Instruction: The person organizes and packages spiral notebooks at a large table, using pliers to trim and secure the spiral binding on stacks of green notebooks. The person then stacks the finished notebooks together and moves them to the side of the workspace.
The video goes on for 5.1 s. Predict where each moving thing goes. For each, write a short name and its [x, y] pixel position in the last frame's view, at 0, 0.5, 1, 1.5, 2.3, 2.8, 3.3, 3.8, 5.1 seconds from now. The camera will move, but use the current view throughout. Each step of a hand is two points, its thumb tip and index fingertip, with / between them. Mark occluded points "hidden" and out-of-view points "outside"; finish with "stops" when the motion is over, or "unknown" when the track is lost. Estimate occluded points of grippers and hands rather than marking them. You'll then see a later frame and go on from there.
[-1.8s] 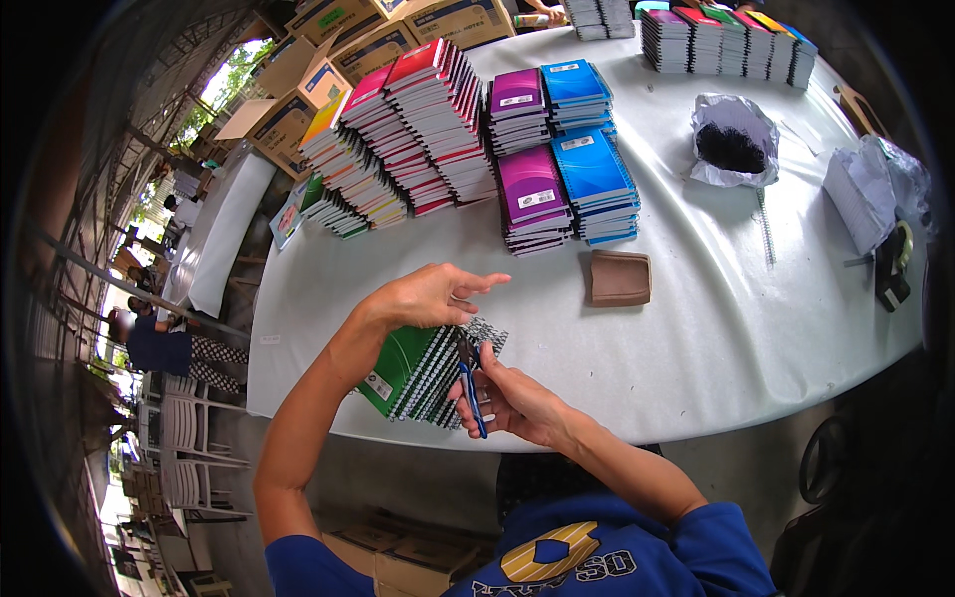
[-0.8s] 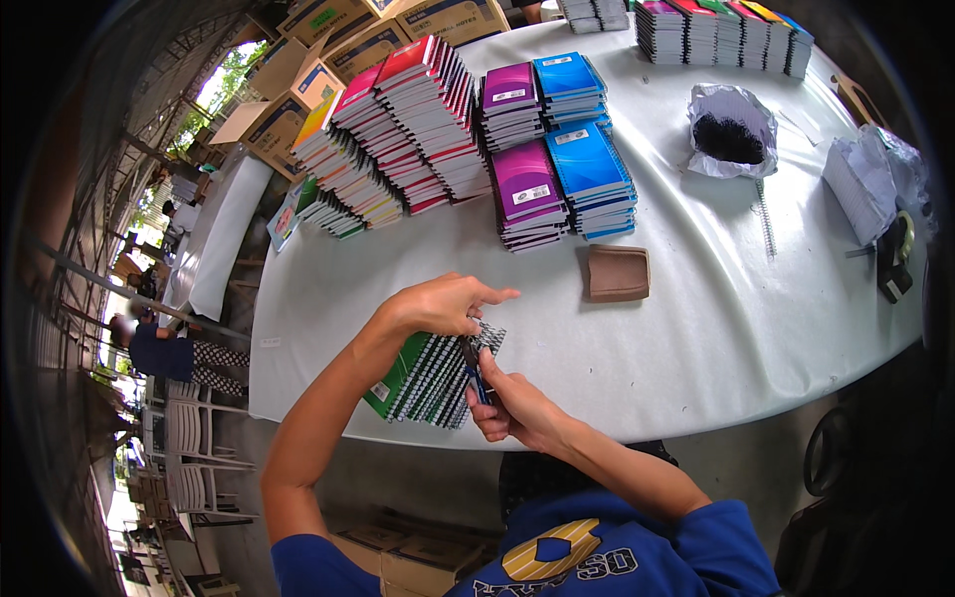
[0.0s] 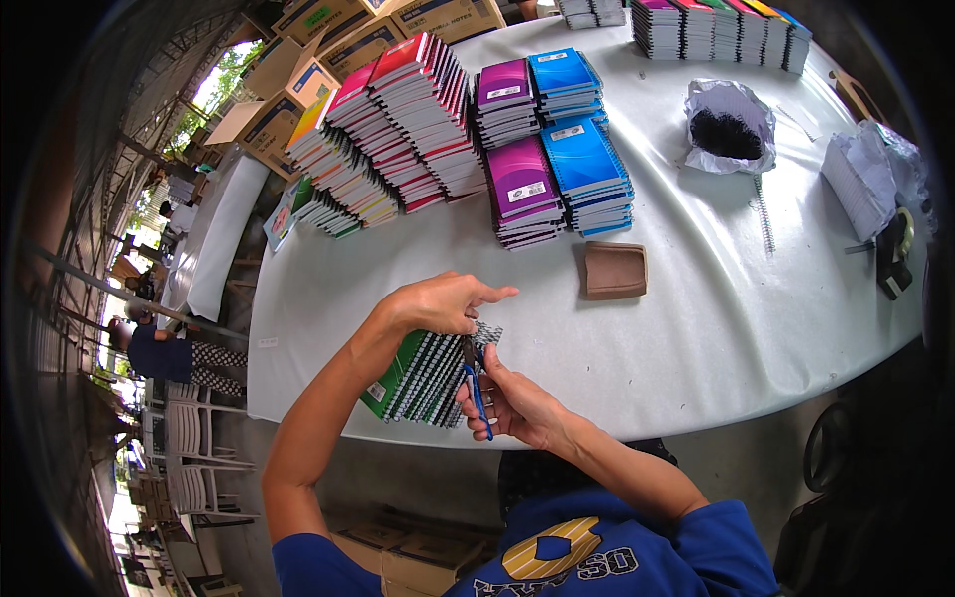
blue-handled pliers: [476, 382] [478, 383] [483, 384] [490, 384] [493, 383] [497, 386] [499, 390] stops
left hand: [471, 330]/[509, 292] [473, 331]/[516, 292] [474, 332]/[512, 299] [472, 331]/[507, 304] [473, 333]/[507, 310] [481, 335]/[497, 325] [479, 334]/[501, 320] [483, 334]/[504, 306] [496, 351]/[508, 298]
right hand: [493, 341]/[464, 398] [493, 344]/[470, 399] [497, 346]/[477, 400] [499, 348]/[473, 401] [501, 348]/[478, 398] [504, 351]/[482, 401] [507, 355]/[485, 405] [507, 357]/[491, 410] [504, 351]/[496, 399]

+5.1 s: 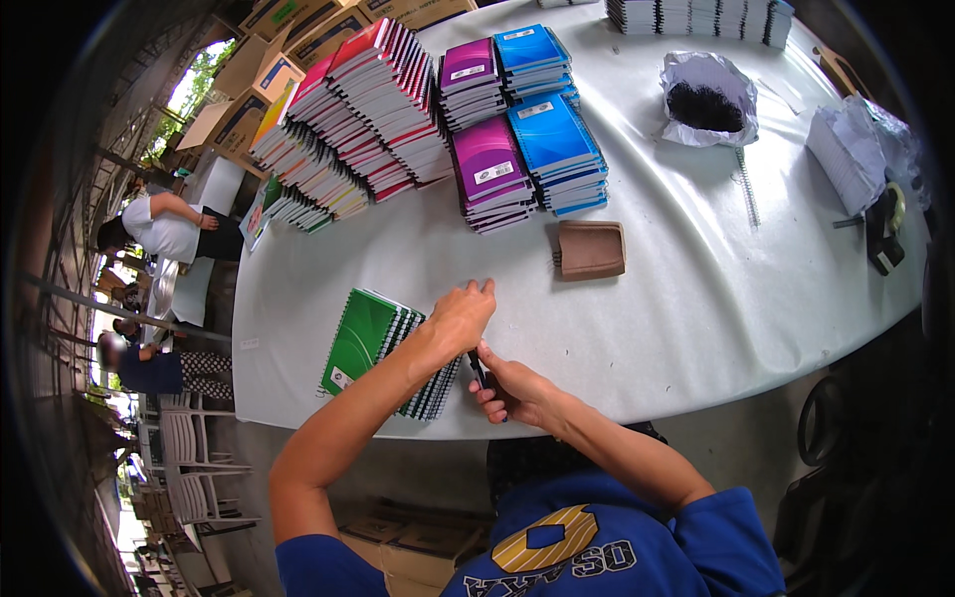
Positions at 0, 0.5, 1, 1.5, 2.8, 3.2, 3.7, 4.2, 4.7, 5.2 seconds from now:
blue-handled pliers: [482, 376] [479, 380] [480, 373] [477, 369] [620, 316] stops
bunch of black wire clippings: hidden hidden hidden hidden [501, 333] [508, 343] [678, 92] [697, 87] hidden hidden
left hand: [473, 338]/[483, 283] [476, 338]/[488, 279] [476, 335]/[492, 276] [477, 329]/[493, 274] [512, 440]/[511, 412] [518, 445]/[527, 424] [435, 457]/[420, 439] [449, 434]/[389, 430] [454, 434]/[390, 424] [465, 410]/[395, 408]
right hand: [481, 338]/[475, 388] [484, 338]/[470, 391] [484, 335]/[473, 381] [483, 331]/[469, 374] [522, 323]/[505, 291] [503, 356]/[500, 338] [657, 91]/[668, 90] [687, 83]/[686, 61] [586, 346]/[564, 338] [706, 166]/[695, 156]

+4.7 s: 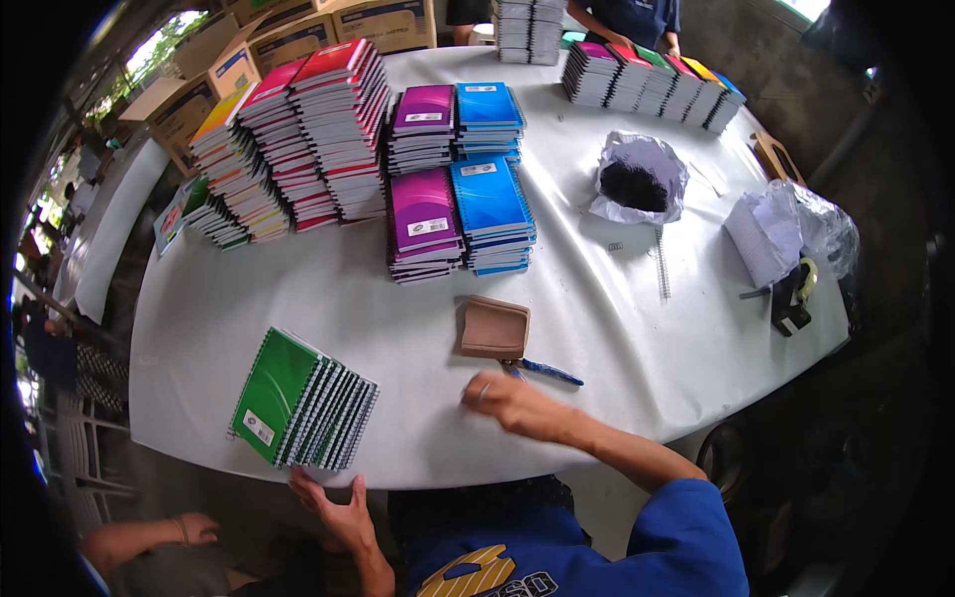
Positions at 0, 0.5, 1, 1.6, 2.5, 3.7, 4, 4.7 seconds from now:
blue-handled pliers: [534, 370] [534, 370] [534, 370] [511, 380] [326, 384] [344, 381] [331, 383] [343, 397]
stack of green spiral notebooks: [303, 403] [302, 396] [301, 400] [299, 377] [282, 397] [282, 386] stops
left hand: [359, 480]/[294, 467] [370, 457]/[300, 450] [369, 452]/[298, 446] [324, 438]/[277, 417] [309, 384]/[294, 354] [328, 391]/[301, 351] [333, 395]/[299, 349] [337, 401]/[297, 348]
right hand: [496, 402]/[475, 394] [624, 240]/[616, 229] [611, 244]/[601, 239] [509, 400]/[498, 378] [359, 362]/[307, 374] [375, 372]/[353, 364] [359, 366]/[326, 367] [365, 381]/[333, 388]

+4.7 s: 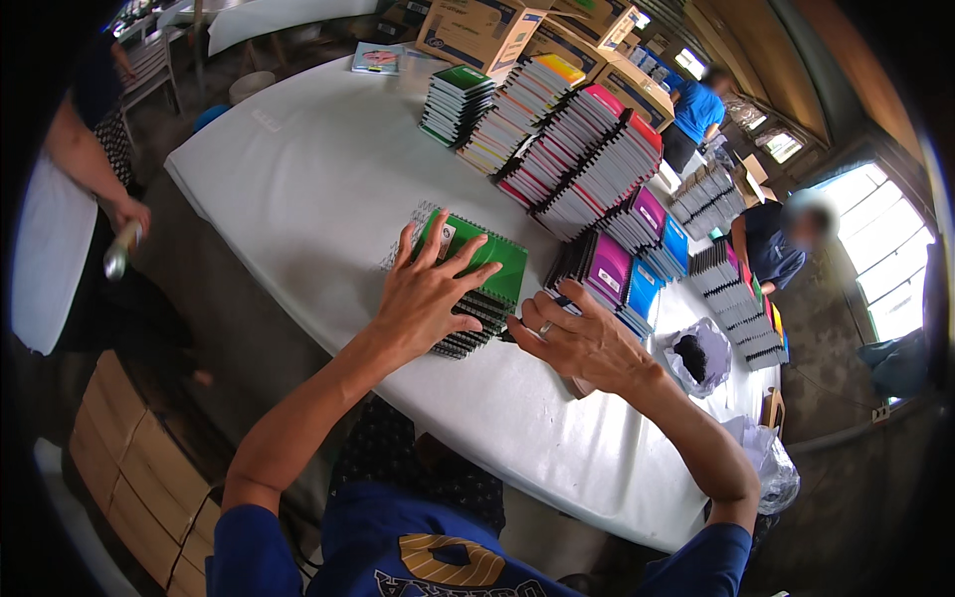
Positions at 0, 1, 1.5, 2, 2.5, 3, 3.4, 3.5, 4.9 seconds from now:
blue-handled pliers: [530, 331] [522, 332] [507, 340] [506, 341] [517, 336] [503, 348] [498, 353] [491, 352] [483, 356]
left hand: [474, 326]/[495, 267] [467, 334]/[502, 258] [467, 333]/[503, 256] [466, 339]/[506, 265] [467, 339]/[507, 267] [462, 347]/[502, 276] unknown
right hand: [548, 334]/[528, 319] [539, 339]/[524, 323] [537, 352]/[532, 336] [528, 352]/[519, 336] [529, 348]/[510, 333] [523, 357]/[509, 338] [510, 367]/[498, 353] [519, 369]/[516, 350] [501, 376]/[503, 360]

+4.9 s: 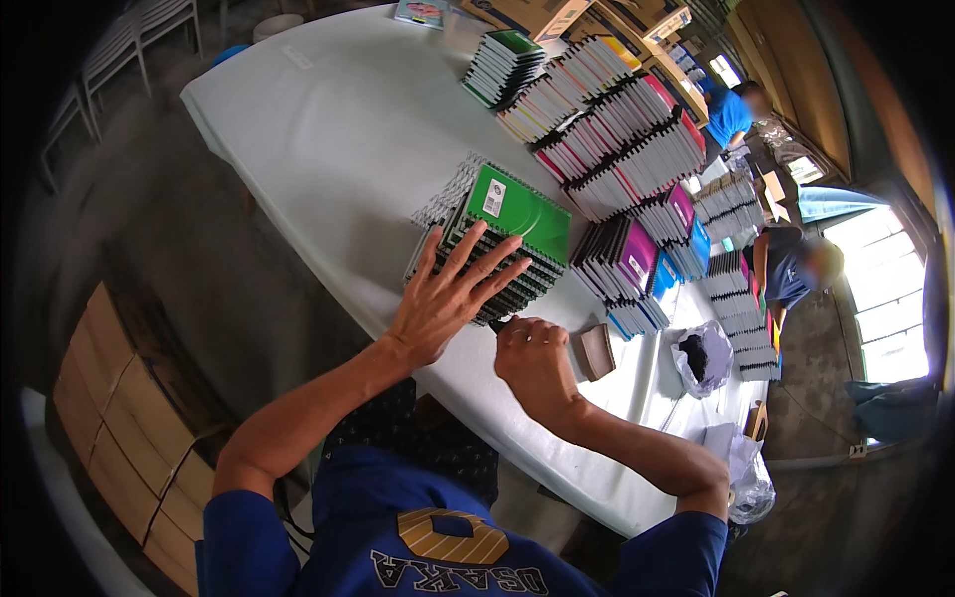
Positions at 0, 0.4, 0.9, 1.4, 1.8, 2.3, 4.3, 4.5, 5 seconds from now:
blue-handled pliers: [504, 327] [524, 327] [518, 331] [524, 327] [523, 325] [523, 324] [549, 390] stops
stack of green spiral notebooks: [497, 242] [500, 241] [498, 243] [498, 241] [498, 240] [498, 240] [447, 299] [417, 298] [435, 266]
left hand: [468, 299]/[525, 264] [464, 292]/[523, 271] [465, 293]/[522, 271] [469, 297]/[517, 272] [468, 299]/[516, 273] [468, 303]/[517, 273] [423, 213]/[410, 250] [448, 238]/[405, 256] [437, 192]/[430, 247]
right hand: [525, 350]/[529, 334] [528, 343]/[517, 328] [529, 350]/[524, 330] [533, 340]/[514, 325] [534, 335]/[515, 324] [531, 336]/[520, 324] [459, 336]/[467, 308] [477, 362]/[497, 339] [393, 325]/[416, 260]

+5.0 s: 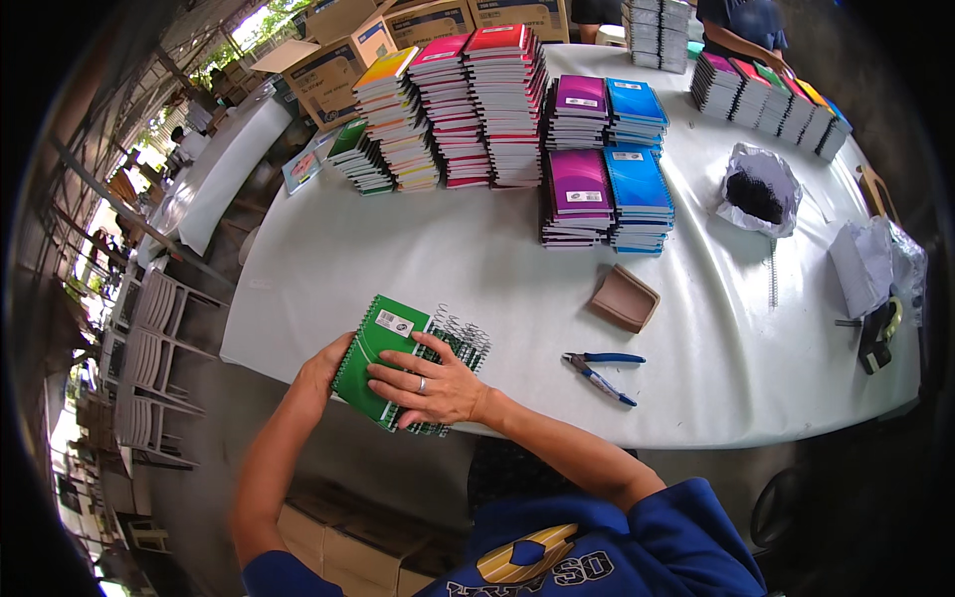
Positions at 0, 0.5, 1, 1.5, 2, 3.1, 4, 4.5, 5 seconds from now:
blue-handled pliers: [600, 370] [600, 370] [600, 370] [602, 369] [605, 360] [475, 404] [480, 400] [478, 409] [486, 405]
stack of green spiral notebooks: [406, 366] [414, 368] [431, 358] [439, 371] [432, 359] [428, 373] [429, 366] stops
left hand: [374, 314]/[411, 346] [358, 396]/[370, 372] [316, 350]/[322, 321] [470, 378]/[478, 326] [478, 367]/[492, 330] [483, 345]/[535, 318] [479, 347]/[540, 317] [474, 342]/[539, 316] [479, 348]/[541, 330]
right hand: [397, 430]/[374, 383] [475, 294]/[456, 334] [531, 348]/[532, 325] [596, 385]/[595, 363] [602, 374]/[610, 349] [502, 362]/[457, 419] [502, 368]/[464, 421] [506, 373]/[459, 424] [509, 375]/[468, 426]

